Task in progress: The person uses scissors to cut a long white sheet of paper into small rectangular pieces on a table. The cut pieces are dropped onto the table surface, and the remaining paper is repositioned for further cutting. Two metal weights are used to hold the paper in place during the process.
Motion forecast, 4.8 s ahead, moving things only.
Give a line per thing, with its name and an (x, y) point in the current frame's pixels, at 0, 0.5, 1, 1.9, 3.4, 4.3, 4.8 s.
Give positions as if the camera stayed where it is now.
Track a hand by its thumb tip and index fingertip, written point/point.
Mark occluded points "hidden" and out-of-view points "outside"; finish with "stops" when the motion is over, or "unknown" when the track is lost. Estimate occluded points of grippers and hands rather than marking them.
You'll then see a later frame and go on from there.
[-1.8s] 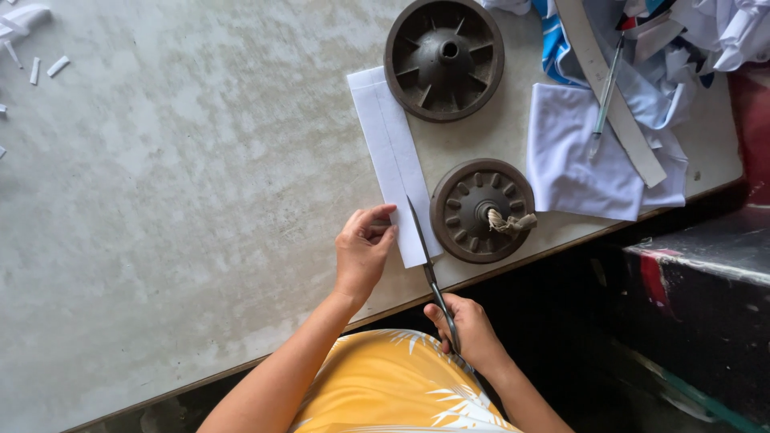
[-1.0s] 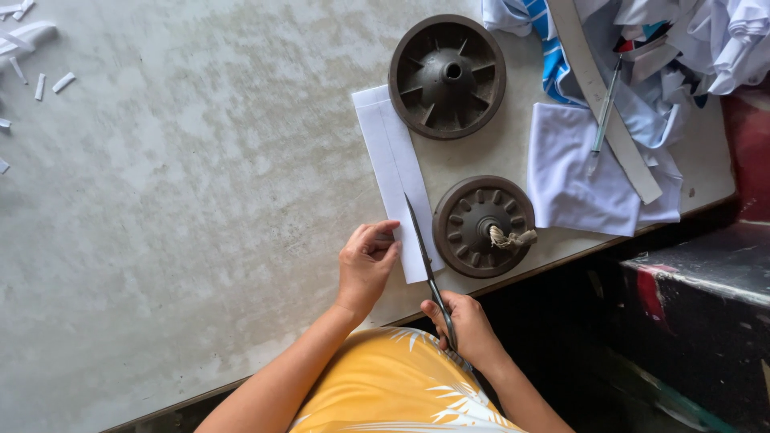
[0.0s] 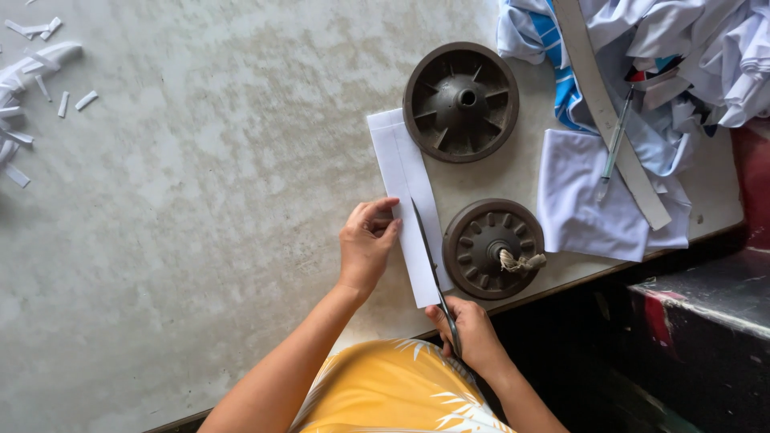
black tailor scissors: (436, 279) (430, 259) (428, 252) (422, 230) (414, 189) (413, 185) (420, 167)
long white paper strip: (402, 213) (400, 210) (399, 209) (401, 208) (403, 210) (401, 209) (324, 329)
left hand: (398, 221)/(398, 203) (398, 219)/(398, 201) (390, 185)/(390, 166) (389, 184)/(390, 163) (380, 153)/(379, 125) (379, 152)/(378, 124) (328, 256)/(313, 191)
right hand: (425, 306)/(446, 328) (420, 288)/(443, 313) (418, 279)/(441, 304) (410, 261)/(441, 281) (404, 214)/(425, 245) (403, 209)/(423, 239) (378, 252)/(385, 226)

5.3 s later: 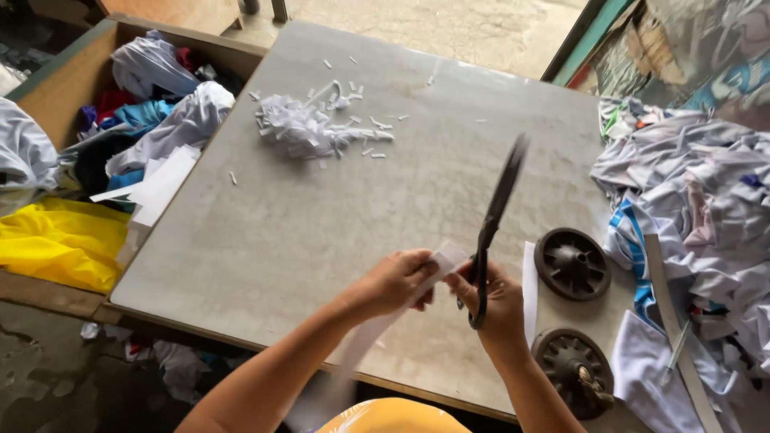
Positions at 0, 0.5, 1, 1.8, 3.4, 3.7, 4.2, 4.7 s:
black tailor scissors: (487, 232) (329, 251) (313, 220) (325, 134) (300, 243) (337, 268) (347, 283) (356, 295)
long white paper strip: (373, 330) (164, 247) (154, 204) (224, 208) (267, 99) (184, 37) (286, 51) (180, 180)
left hand: (438, 267)/(441, 282) (248, 197)/(260, 208) (227, 155)/(249, 162) (285, 159)/(297, 131) (207, 187)/(233, 162) (182, 149)/(189, 110) (271, 114)/(283, 101) (159, 215)/(169, 208)
right hand: (447, 276)/(455, 280) (328, 296)/(347, 303) (308, 252)/(323, 263) (302, 170)/(315, 169) (307, 290)/(328, 281) (343, 302)/(360, 307) unknown

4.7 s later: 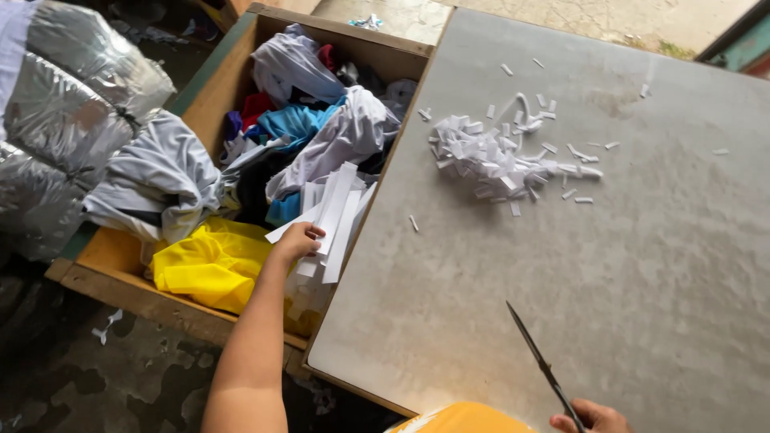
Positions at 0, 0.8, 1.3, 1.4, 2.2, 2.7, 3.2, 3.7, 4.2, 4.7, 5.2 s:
black tailor scissors: (545, 367) outside outside outside outside outside outside outside outside outside outside
long white paper strip: outside outside outside outside outside outside outside outside outside (769, 416) (769, 416)
left hand: (318, 246)/(325, 237) (685, 405)/(670, 396) outside/(746, 406) outside/(761, 413) outside outside outside outside outside outside (537, 186)/(538, 171)
right hand: (550, 413)/(572, 426) outside outside outside outside outside outside outside outside outside outside

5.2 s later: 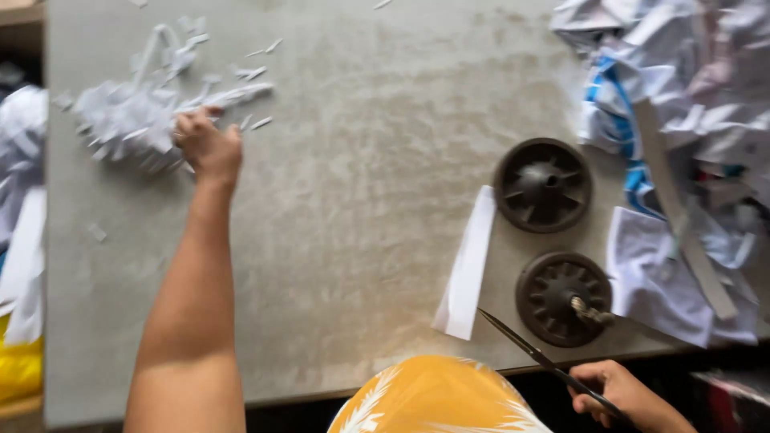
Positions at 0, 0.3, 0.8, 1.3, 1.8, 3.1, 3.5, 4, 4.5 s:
black tailor scissors: (541, 358) (567, 347) (561, 360) (552, 340) (451, 359) (280, 222) (344, 233) (317, 263) (317, 263)
long white paper strip: (468, 262) (468, 262) (469, 264) (403, 304) outside outside outside outside outside
left hand: (235, 127)/(219, 112) (480, 201)/(458, 198) (480, 207)/(462, 192) (438, 237)/(440, 237) (336, 370)/(347, 378) (14, 239)/(39, 228) outside outside outside
right hand: (574, 405)/(579, 401) (580, 393)/(587, 397) (570, 401)/(571, 407) (556, 383)/(562, 387) outside/(496, 396) (278, 269)/(308, 253) (354, 280)/(379, 271) (22, 391)/(25, 389) outside

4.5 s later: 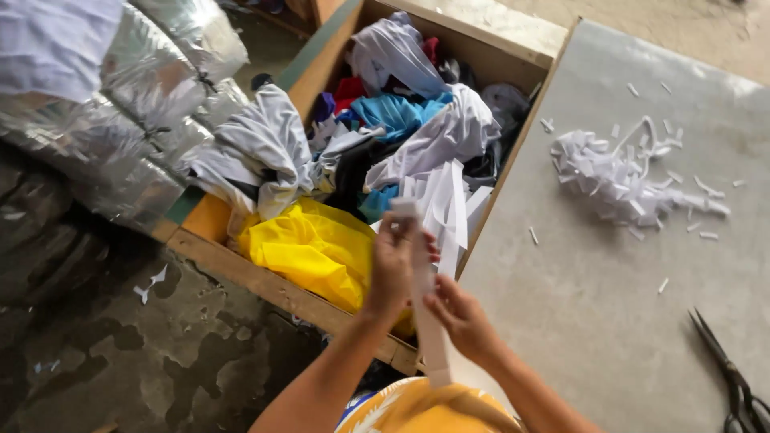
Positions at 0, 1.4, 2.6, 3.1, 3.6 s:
long white paper strip: (423, 292) (435, 229) hidden hidden hidden
left hand: (414, 224)/(420, 225) (392, 237)/(383, 220) unknown
right hand: (425, 299)/(422, 292) (444, 248)/(465, 224) outside outside outside

